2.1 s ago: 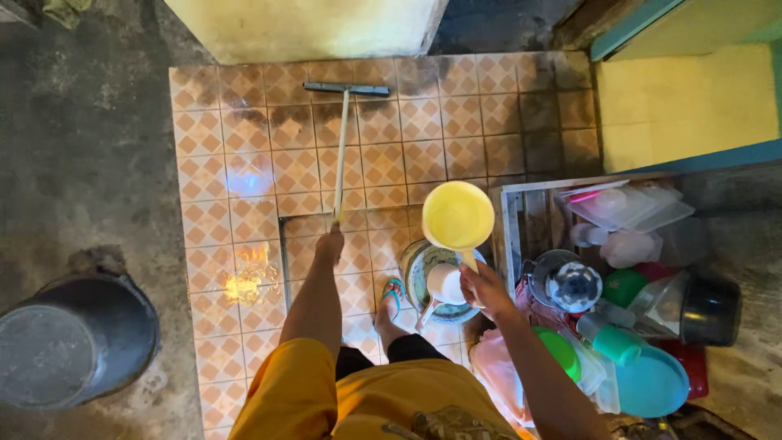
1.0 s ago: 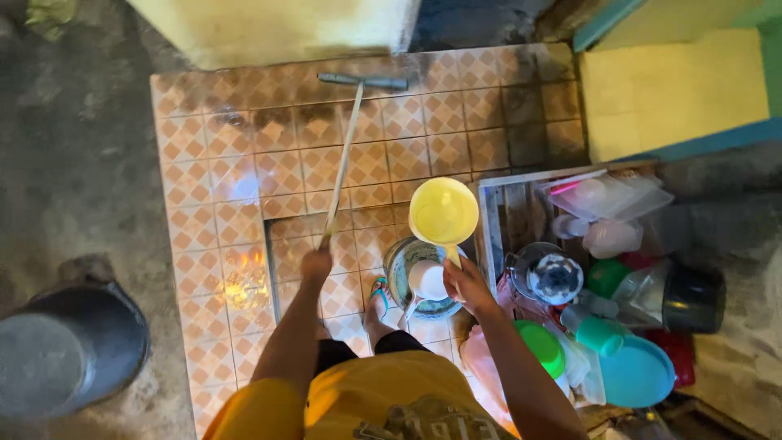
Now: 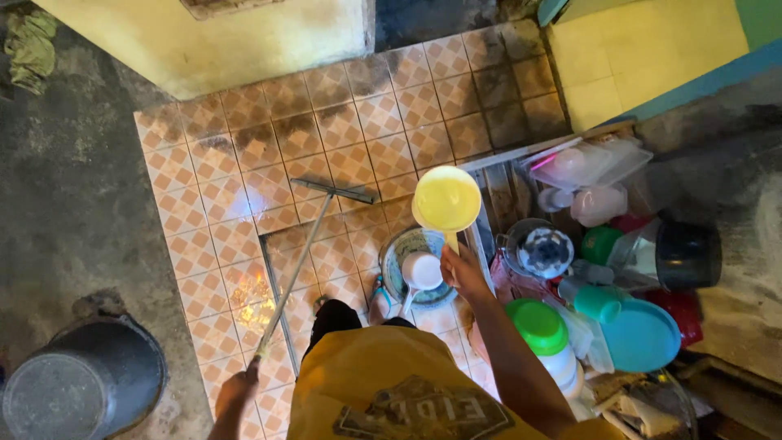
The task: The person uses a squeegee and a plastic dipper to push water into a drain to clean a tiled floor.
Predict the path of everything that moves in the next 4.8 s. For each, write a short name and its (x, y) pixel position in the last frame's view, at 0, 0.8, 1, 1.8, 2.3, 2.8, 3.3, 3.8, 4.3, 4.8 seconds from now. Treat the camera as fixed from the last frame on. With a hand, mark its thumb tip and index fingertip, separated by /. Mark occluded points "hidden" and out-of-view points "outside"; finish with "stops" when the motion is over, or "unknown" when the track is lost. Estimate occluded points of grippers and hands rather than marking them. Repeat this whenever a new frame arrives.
long-handled floor squeegee: (301, 263) (416, 91) (405, 107) (304, 193) (417, 90) (385, 129) (307, 205) (318, 190) (298, 206) (234, 329)
yellow plastic dipper: (446, 202) (464, 215) (459, 211) (442, 183) (445, 198) (441, 217) (436, 214) (447, 210) (405, 227) (341, 280)
left hand: (257, 362)/(249, 384) (384, 150)/(375, 164) (361, 174)/(352, 185) (210, 249)/(196, 263) (365, 138)/(351, 152) (325, 179)/(310, 193) (233, 270)/(216, 285) (271, 259)/(261, 271) (276, 281)/(271, 297) (235, 429)/outside
right hand: (447, 249)/(447, 258) (444, 256)/(441, 269) (434, 249)/(428, 266) (419, 223)/(414, 231) (417, 238)/(410, 246) (413, 256)/(403, 266) (421, 258)/(418, 265) (444, 258)/(447, 270) (417, 270)/(420, 280) (369, 319)/(376, 324)

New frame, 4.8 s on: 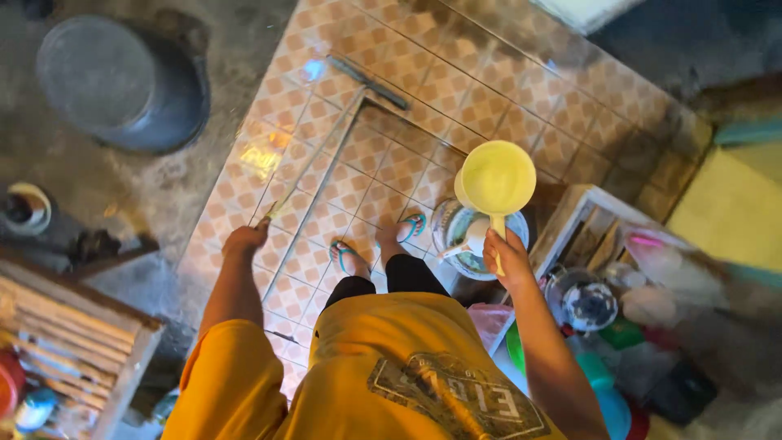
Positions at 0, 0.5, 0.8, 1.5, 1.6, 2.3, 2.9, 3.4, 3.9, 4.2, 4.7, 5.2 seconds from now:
long-handled floor squeegee: (325, 143) (251, 234) (242, 291) (283, 163) (284, 162) (253, 301) (257, 399) (261, 359) (238, 292) (224, 195) (246, 49) (257, 105)
yellow plastic dipper: (497, 181) (390, 182) (345, 184) (380, 155) (391, 151) (359, 175) (240, 209) (168, 174) (201, 128) (315, 127) (405, 120) (405, 135)
left hand: (268, 221)/(252, 236) (228, 335)/(219, 353) (227, 393)/(232, 409) (278, 237)/(278, 255) (278, 239)/(277, 258) (259, 399)/(259, 419) outside outside (275, 399)/(291, 413) (253, 311)/(266, 328) (255, 137)/(257, 161) (266, 195)/(265, 219)
right hand: (492, 230)/(492, 238) (408, 228)/(412, 236) (376, 226)/(379, 232) (411, 196)/(415, 203) (421, 189)/(428, 195) (395, 204)/(400, 211) (274, 221)/(284, 229) (194, 177)/(210, 188) (247, 145)/(256, 157) (360, 158)/(362, 169) (434, 162)/(432, 173) (434, 174)/(432, 184)

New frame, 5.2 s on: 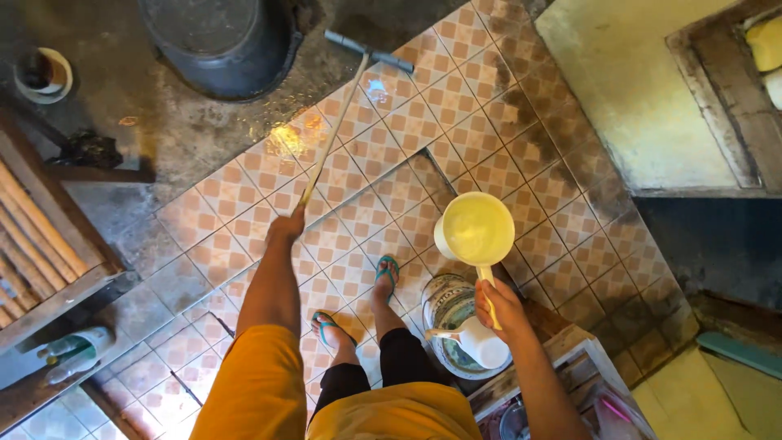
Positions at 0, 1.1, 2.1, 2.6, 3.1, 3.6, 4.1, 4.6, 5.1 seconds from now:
long-handled floor squeegee: (340, 120) (198, 333) (196, 282) (182, 409) (267, 222) (383, 78) (349, 155) (215, 309) (187, 340)
yellow plastic dipper: (475, 231) (339, 291) (340, 284) (324, 310) (393, 287) (470, 251) (490, 271) (399, 325) (376, 339)
left hand: (303, 204)/(286, 223) outside (207, 385)/(219, 397) outside (242, 341)/(242, 351) (353, 160)/(343, 175) (302, 246)/(292, 255) (146, 426)/(139, 435) outside
right hand: (486, 281)/(478, 288) (369, 339)/(366, 350) (369, 328)/(369, 338) (352, 352)/(350, 361) (411, 336)/(407, 344) (471, 303)/(464, 309) (486, 320)/(478, 327) (402, 377)/(395, 384) (377, 392)/(375, 398)

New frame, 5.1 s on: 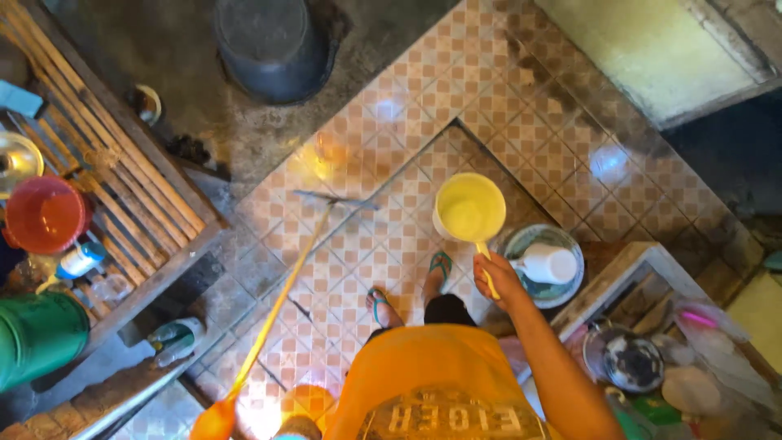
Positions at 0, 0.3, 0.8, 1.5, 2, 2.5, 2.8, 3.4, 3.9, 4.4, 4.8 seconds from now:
long-handled floor squeegee: (290, 284) (394, 151) (459, 80) (343, 217) (276, 276) (377, 158) (354, 196) (263, 316) (417, 218) (455, 188) (438, 199)
yellow plastic dipper: (469, 210) (508, 198) (561, 191) (526, 223) (510, 258) (532, 271) (530, 272) (501, 255) (536, 282) (550, 314) (537, 309)
left hand: (233, 397)/(225, 413) (344, 234)/(332, 251) (432, 135)/(425, 144) (274, 340)/(269, 332) (221, 377)/(218, 367) (332, 222)/(318, 234) (306, 258)/(290, 268) (205, 415)/(188, 436) (339, 275)/(323, 281) (405, 221)/(390, 224) (387, 244)/(374, 247)
right hand: (479, 255)/(477, 263) (514, 243)/(509, 251) (560, 233)/(554, 239) (518, 265)/(512, 274) (499, 300)/(494, 308) (523, 317)/(516, 322) (524, 316)/(517, 321) (505, 299)/(502, 308) (529, 330)/(523, 337) (535, 364)/(529, 373) (520, 359)/(511, 362)

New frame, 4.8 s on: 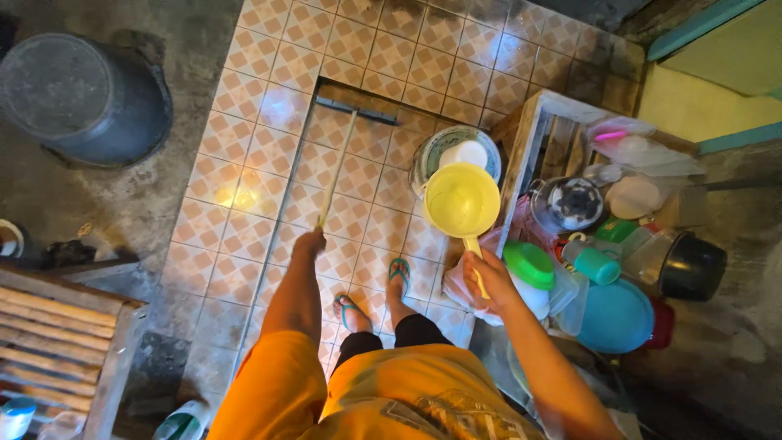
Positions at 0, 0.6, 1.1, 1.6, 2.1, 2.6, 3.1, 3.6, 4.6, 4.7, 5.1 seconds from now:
long-handled floor squeegee: (341, 159) (298, 293) (318, 200) (318, 192) (282, 312) (311, 254) (370, 161) (361, 226) (336, 194) (330, 188) (311, 229)
yellow plastic dipper: (462, 203) (418, 228) (412, 231) (442, 236) (420, 242) (418, 247) (480, 264) (502, 269) (456, 279) (446, 284) (425, 301)
left hand: (319, 225)/(311, 236) (275, 358)/(269, 368) (294, 280)/(287, 291) (301, 239)/(296, 250) (250, 401)/(248, 405) (288, 339)/(284, 346) (358, 228)/(353, 234) (346, 317)/(338, 324) (309, 275)/(302, 286) (309, 258)/(302, 270) (274, 333)/(269, 345)
right hand: (470, 254)/(466, 261) (434, 280)/(431, 286) (427, 284)/(424, 289) (451, 287)/(448, 296) (431, 293)/(428, 300) (434, 300)/(430, 306) (489, 314)/(481, 320) (509, 315)/(506, 322) (464, 326)/(462, 335) (454, 334)/(452, 339) (431, 349)/(429, 356)

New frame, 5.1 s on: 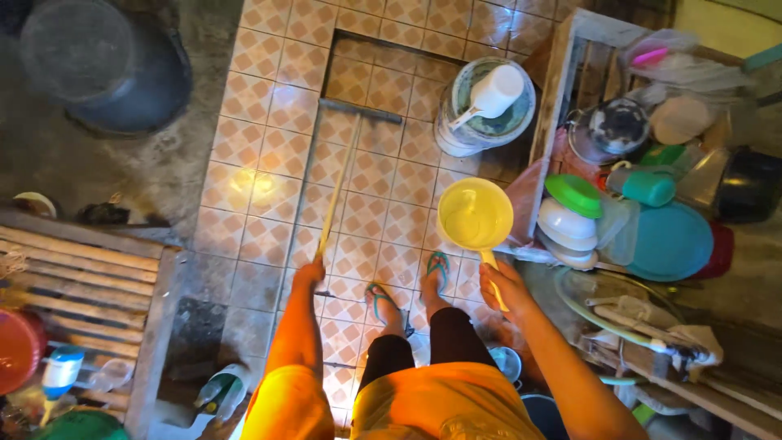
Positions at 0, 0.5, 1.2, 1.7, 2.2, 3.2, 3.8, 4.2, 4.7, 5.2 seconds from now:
long-handled floor squeegee: (342, 174) (318, 312) (362, 162) (386, 211) (365, 295) (375, 171) (392, 134) (399, 106) (409, 99) (408, 62)
yellow plastic dipper: (475, 216) (448, 229) (490, 252) (540, 266) (519, 212) outside outside outside outside outside
left hand: (313, 279)/(307, 294) (299, 410)/(293, 423) (354, 248)/(350, 255) (375, 302)/(369, 300) (325, 399)/(317, 416) (354, 261)/(345, 281) (377, 223)/(369, 245) (383, 195)/(374, 217) (385, 185)/(375, 208) (382, 154)/(369, 177)
right hand: (485, 265)/(483, 273) (462, 282)/(463, 288) (501, 304)/(497, 311) (549, 316)/(543, 323) (530, 249)/(529, 261) outside/(511, 7) outside outside outside outside

